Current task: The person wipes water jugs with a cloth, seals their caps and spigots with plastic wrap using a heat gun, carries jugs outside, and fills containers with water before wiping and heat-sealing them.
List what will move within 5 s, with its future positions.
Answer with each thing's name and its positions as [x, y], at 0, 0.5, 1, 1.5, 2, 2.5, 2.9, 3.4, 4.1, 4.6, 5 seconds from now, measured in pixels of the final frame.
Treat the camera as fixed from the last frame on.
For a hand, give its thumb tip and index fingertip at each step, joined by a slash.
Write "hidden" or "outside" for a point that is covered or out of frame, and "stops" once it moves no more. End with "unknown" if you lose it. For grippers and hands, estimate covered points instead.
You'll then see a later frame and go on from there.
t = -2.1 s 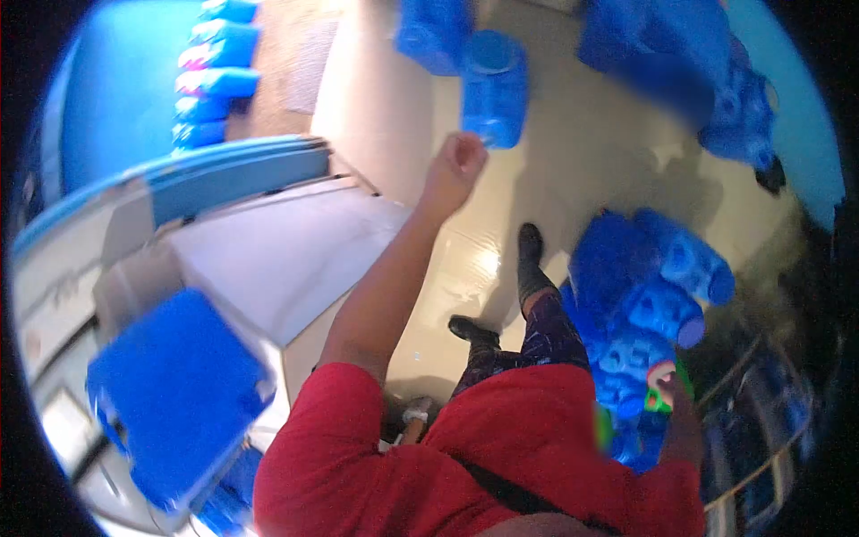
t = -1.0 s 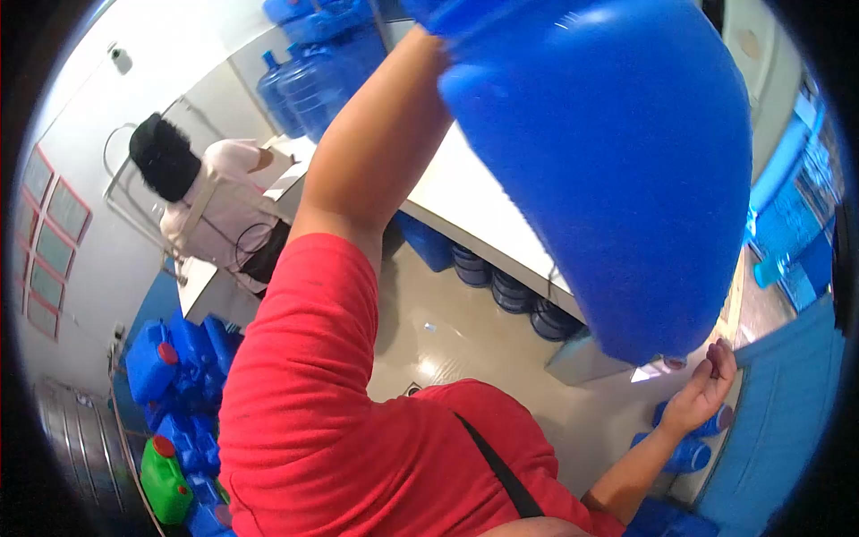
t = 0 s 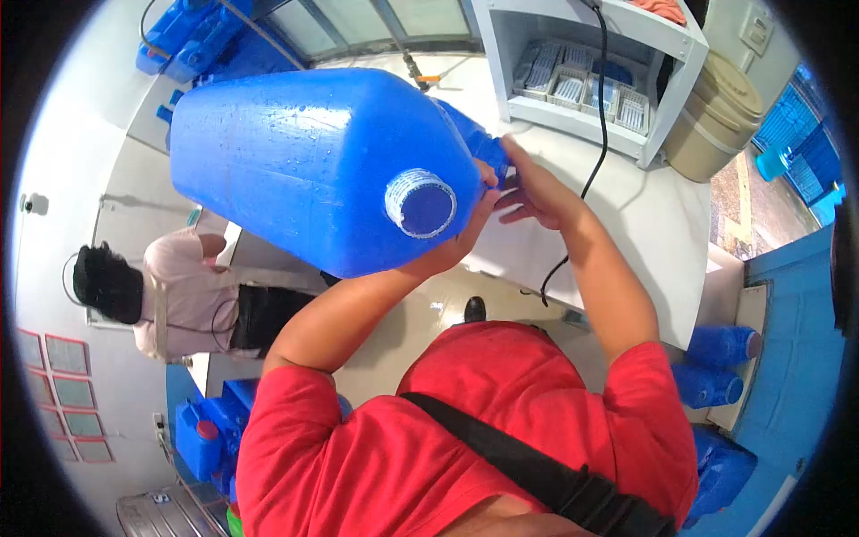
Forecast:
blue jug with white spigot: [322, 168] [323, 107] [275, 62] [322, 91] [320, 102] [347, 79] [354, 83] stops
round blue jug lid: [494, 161] [483, 140] [506, 174] [495, 177] [454, 123] [421, 51] [485, 157] [489, 179] stops
left hand: [493, 199]/[486, 179] [450, 146]/[452, 133] [388, 102]/[386, 86] [264, 25]/[274, 22] [242, 166]/[248, 129] [367, 149]/[326, 123] [374, 173]/[379, 177] [416, 146]/[423, 150] [542, 277]/[538, 290] [672, 393]/[664, 388] [747, 358]/[737, 353]
right hand: [506, 139]/[487, 170] [455, 163]/[497, 118] [487, 201]/[503, 133] [504, 163]/[494, 159] [444, 115]/[454, 112] [410, 48]/[418, 46] [473, 176]/[473, 146] [458, 223]/[465, 202] [590, 408]/[598, 393] [653, 459]/[656, 453] [693, 446]/[693, 442]

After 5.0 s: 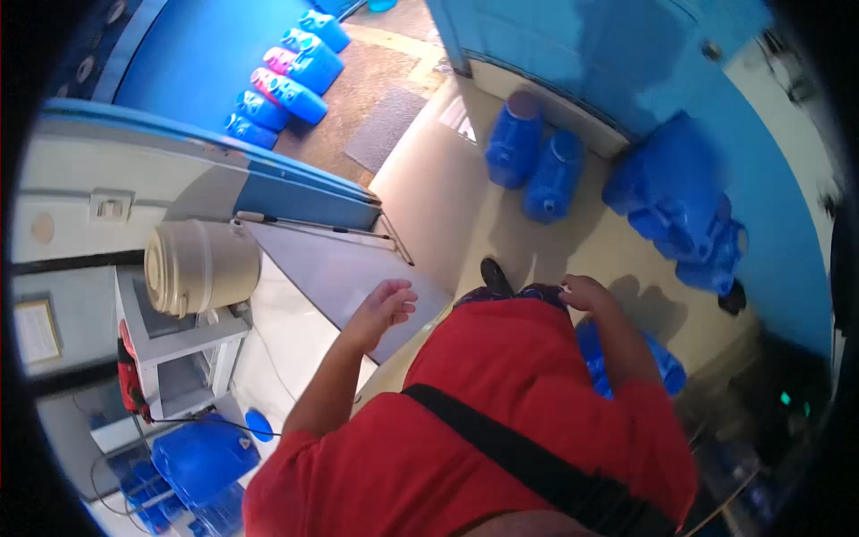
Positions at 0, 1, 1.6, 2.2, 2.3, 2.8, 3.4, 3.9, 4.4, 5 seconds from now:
blue jug with pink lid: [514, 140] [508, 122] [438, 135] [351, 163] [347, 167] [310, 135] [290, 145] [249, 194] [228, 265] [206, 326]
blue jug with light blue lid: [553, 176] [555, 177] [549, 169] [517, 108] [495, 85] [419, 53] [328, 67] [278, 133] [248, 196] [229, 267]
left hand: [406, 290]/[410, 286] [516, 124]/[506, 130] [442, 146]/[434, 152] [356, 177]/[352, 183] [356, 180]/[351, 187] [324, 139]/[330, 142] [305, 137]/[309, 141] [265, 180]/[270, 182] [239, 251]/[243, 253] [216, 320]/[219, 321]
right hand: [563, 298]/[566, 285] [556, 194]/[568, 193] [552, 183]/[567, 182] [525, 115]/[533, 116] [502, 90]/[511, 94] [426, 58]/[433, 58] [331, 70]/[333, 71] [279, 126]/[284, 123] [244, 190]/[246, 190] [225, 263]/[227, 262]

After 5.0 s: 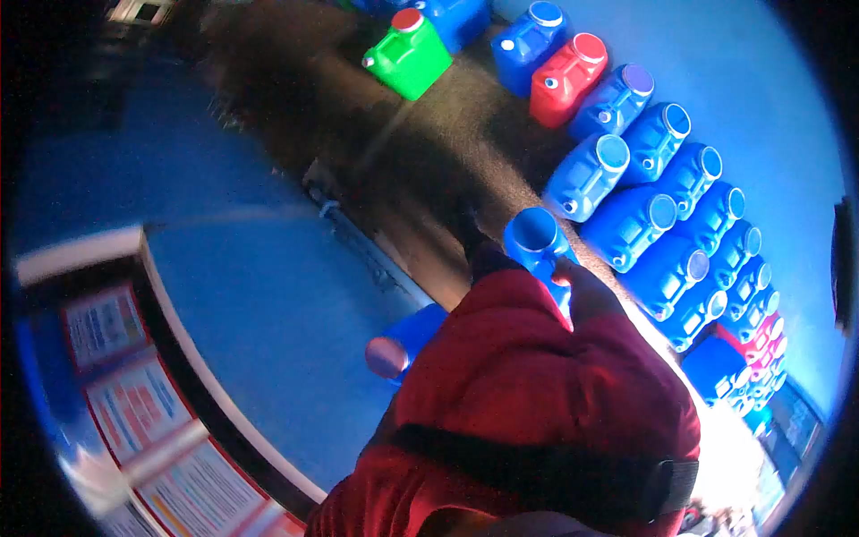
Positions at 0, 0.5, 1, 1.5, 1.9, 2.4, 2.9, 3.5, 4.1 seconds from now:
blue jug with pink lid: [407, 345] [342, 201] [344, 111] [291, 89] [263, 77] [312, 49] [364, 8] [364, 8] hidden
blue jug with light blue lid: [541, 255] [513, 154] [520, 135] [520, 135] [520, 135] [520, 135] [520, 135] [520, 135] hidden
left hand: [428, 375]/[427, 376] [326, 263]/[325, 266] [337, 151]/[337, 151] [296, 127]/[299, 132] [261, 115]/[262, 122] [315, 79]/[313, 82] [322, 44]/[327, 39] [409, 70]/[419, 67] [586, 188]/[583, 178]
right hand: [553, 280]/[554, 268] [509, 166]/[520, 166] [542, 127]/[559, 124] [550, 178]/[552, 186] [458, 139]/[464, 144] [381, 185]/[388, 193] [292, 215]/[295, 222] [397, 283]/[402, 289] [430, 383]/[422, 380]

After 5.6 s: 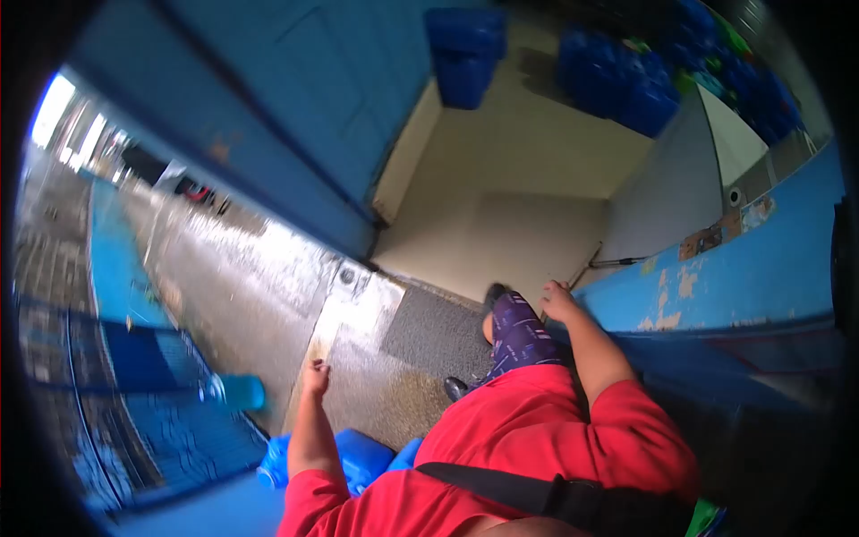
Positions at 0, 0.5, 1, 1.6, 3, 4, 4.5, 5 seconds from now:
blue jug with two blue caps: [650, 101] [650, 101] [650, 101] [650, 101] [655, 99] hidden [781, 97] hidden
left hand: [328, 365]/[321, 360] [377, 228]/[373, 225] [424, 114]/[418, 114] [513, 36]/[510, 37] [655, 91]/[656, 92] unknown
right hand: [540, 298]/[544, 284] [566, 218]/[567, 214] [615, 204]/[619, 211] [638, 121]/[640, 130] [659, 86]/[657, 93] [745, 64]/[750, 66] [734, 78]/[734, 88] unknown

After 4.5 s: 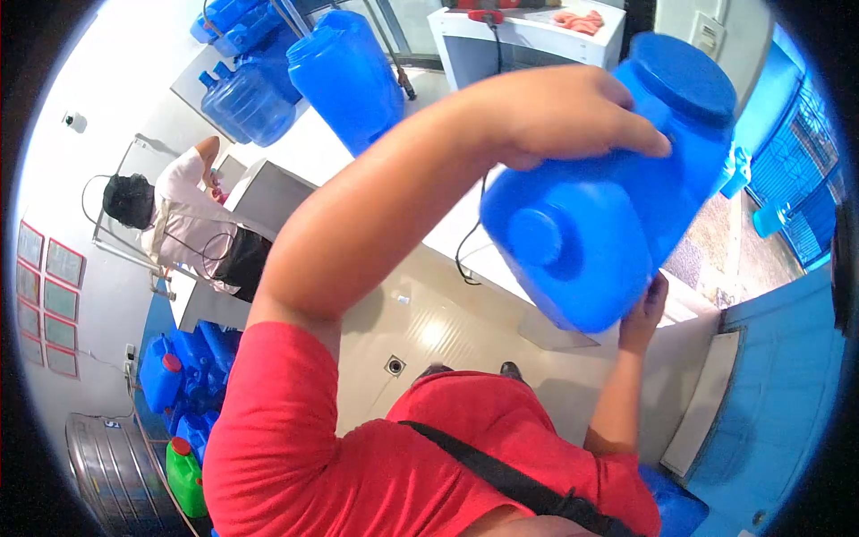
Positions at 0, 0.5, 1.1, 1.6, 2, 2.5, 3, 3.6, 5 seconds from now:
blue jug with two blue caps: [611, 188] [568, 175] [585, 174] [587, 161] [582, 163] [525, 140] [525, 140] [574, 221] [576, 189]
printed plastic cap seal: hidden hidden hidden hidden hidden [436, 100] [431, 140] [631, 352] [567, 183]
left hand: [665, 146]/[634, 139] [512, 153]/[563, 125] [461, 63]/[466, 54] [543, 112]/[544, 111] [540, 103]/[540, 96] [425, 107]/[435, 80] [428, 126]/[453, 110] [549, 212]/[607, 150] outside
right hand: [645, 277]/[646, 267] [558, 287]/[693, 250] [544, 247]/[664, 224] [554, 258]/[678, 244] [551, 257]/[677, 241] [403, 133]/[437, 121] [407, 149]/[422, 149] [606, 361]/[621, 360] [521, 227]/[649, 200]

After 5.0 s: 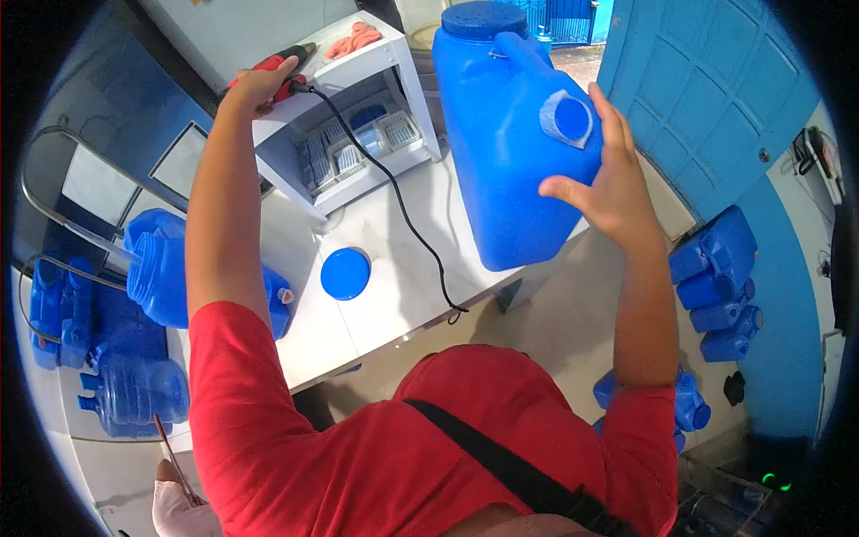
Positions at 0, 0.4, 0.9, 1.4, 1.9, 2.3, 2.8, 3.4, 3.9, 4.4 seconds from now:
blue jug with two blue caps: [514, 141] [518, 132] [518, 132] [518, 132] [553, 164] [564, 168] [583, 173] [603, 177] [533, 156] [563, 157]
red and black heat gun: [268, 77] [244, 64] [537, 92] [753, 232] [720, 257] [687, 251] [680, 249] [690, 245] [735, 234] [750, 259]
left hand: [296, 58]/[259, 86] [258, 81]/[240, 87] [529, 218]/[522, 160] [672, 275]/[684, 179] [568, 142]/[598, 51] [540, 142]/[629, 56] [519, 108]/[596, 15] [589, 132]/[591, 95] [528, 57]/[490, 58] [507, 65]/[527, 53]
right hand: [539, 189]/[593, 89] [555, 183]/[607, 90] [559, 265]/[611, 144] [714, 265]/[736, 226] [714, 301]/[710, 286] [690, 289]/[681, 292] [681, 313]/[670, 294] [701, 312]/[676, 279] [745, 287]/[713, 247] [756, 298]/[739, 264]

